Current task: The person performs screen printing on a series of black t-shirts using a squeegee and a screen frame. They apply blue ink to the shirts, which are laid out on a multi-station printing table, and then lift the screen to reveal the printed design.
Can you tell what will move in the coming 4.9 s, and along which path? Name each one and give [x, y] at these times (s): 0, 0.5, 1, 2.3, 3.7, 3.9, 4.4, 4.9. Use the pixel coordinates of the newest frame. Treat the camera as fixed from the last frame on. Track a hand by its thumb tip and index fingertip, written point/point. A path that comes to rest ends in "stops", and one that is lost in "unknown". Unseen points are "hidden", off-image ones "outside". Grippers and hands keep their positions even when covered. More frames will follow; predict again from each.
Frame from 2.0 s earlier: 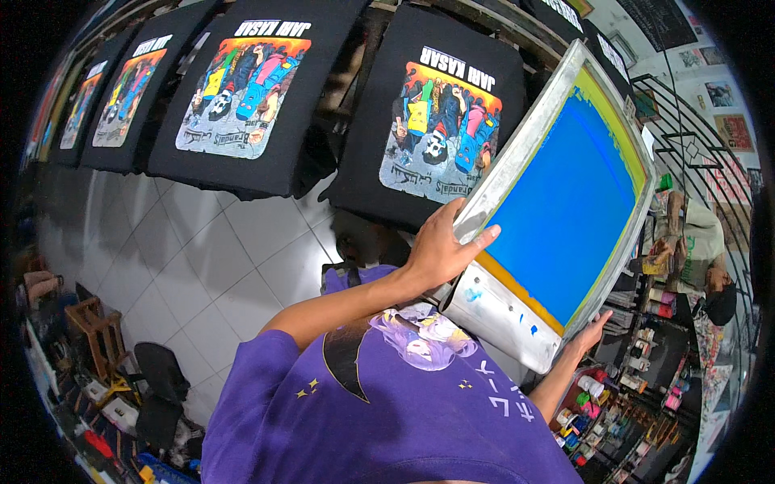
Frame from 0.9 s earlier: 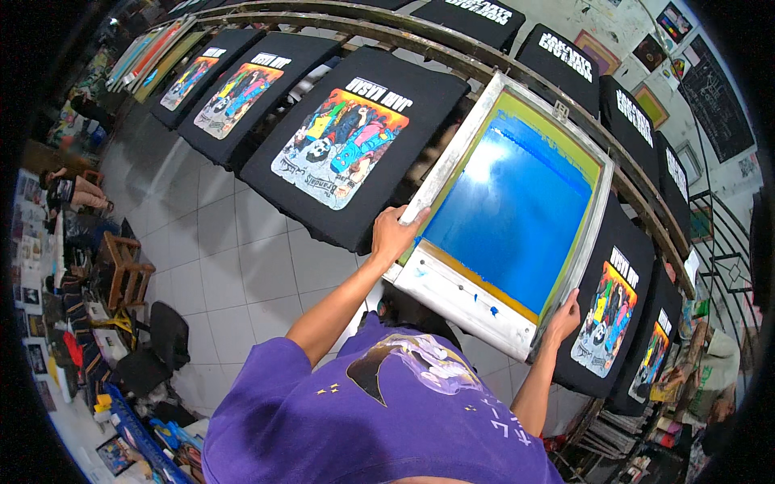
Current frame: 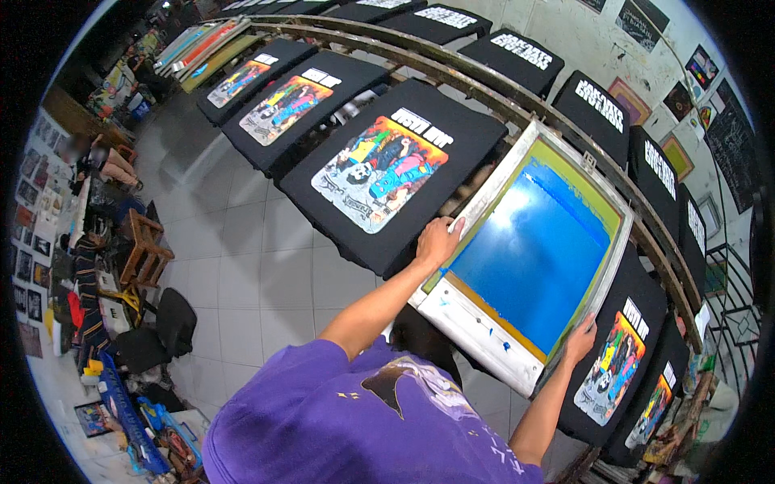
left hand: [462, 220]/[451, 223] [463, 218]/[449, 232] [463, 218]/[446, 232] [447, 203]/[423, 215] [446, 202]/[422, 215] [444, 201]/[421, 214] [447, 204]/[428, 213] [452, 210]/[436, 219]
right hand: [592, 312]/[593, 318] [594, 318]/[590, 320] [596, 317]/[594, 322] [579, 307]/[579, 312] [585, 312]/[584, 315] [584, 313]/[584, 316] [581, 311]/[576, 315] [585, 314]/[586, 315]

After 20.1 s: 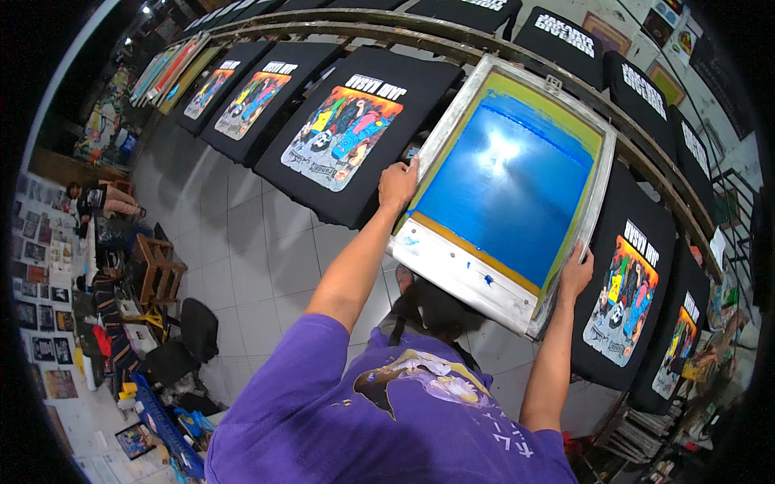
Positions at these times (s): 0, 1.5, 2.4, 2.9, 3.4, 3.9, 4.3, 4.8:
left hand: [416, 159]/[409, 173] [433, 172]/[420, 157] [433, 174]/[422, 162] [424, 170]/[420, 165] [420, 167]/[415, 162] [420, 167]/[415, 166] [414, 161]/[410, 166] [408, 152]/[396, 173]
right hand: [580, 241]/[584, 247] [605, 259]/[605, 266] [597, 262]/[598, 263] [583, 246]/[587, 259] [579, 241]/[585, 255] [578, 239]/[586, 254] [575, 236]/[580, 251] [569, 230]/[578, 246]

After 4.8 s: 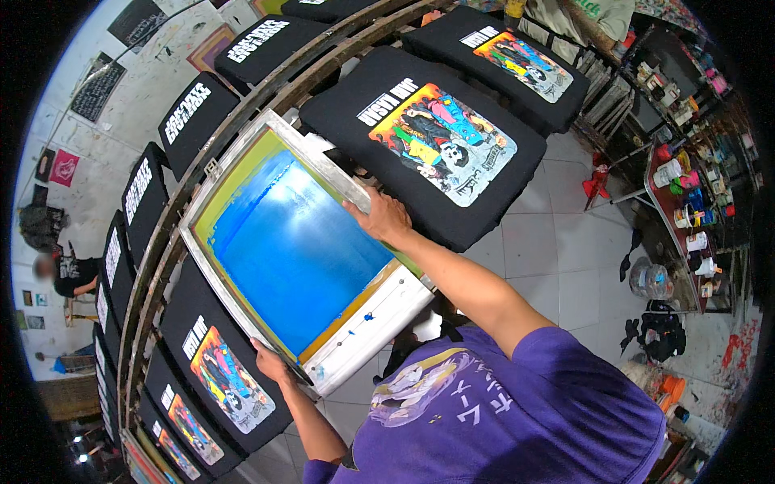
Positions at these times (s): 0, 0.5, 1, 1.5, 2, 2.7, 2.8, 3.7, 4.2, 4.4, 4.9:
screen printing frame with blue ink: [297, 250] [292, 252] [294, 251] [296, 248] [384, 186] [422, 150] [422, 146] [423, 148] [429, 133] stops
metal squeegee with orange blade: [361, 321] [361, 325] [360, 326] [364, 325] [484, 259] [511, 203] [510, 200] [507, 198] [505, 196] [498, 188] [503, 188]
left hand: [252, 338]/[271, 347] [249, 340]/[270, 356] [248, 341]/[266, 352] [247, 341]/[262, 344] [347, 297]/[331, 299] [403, 223]/[384, 228] [404, 215]/[384, 221] [387, 228]/[378, 232] [501, 207]/[471, 204] [486, 225]/[471, 203] [481, 235]/[473, 216]
right hand: [346, 205]/[370, 188] [346, 207]/[363, 188] [344, 207]/[362, 188] [348, 200]/[366, 182] [480, 117]/[477, 121] [496, 85]/[496, 95] [497, 83]/[497, 92] [516, 136]/[504, 112] [550, 177]/[539, 162] [539, 164]/[527, 148] [543, 150]/[539, 147]

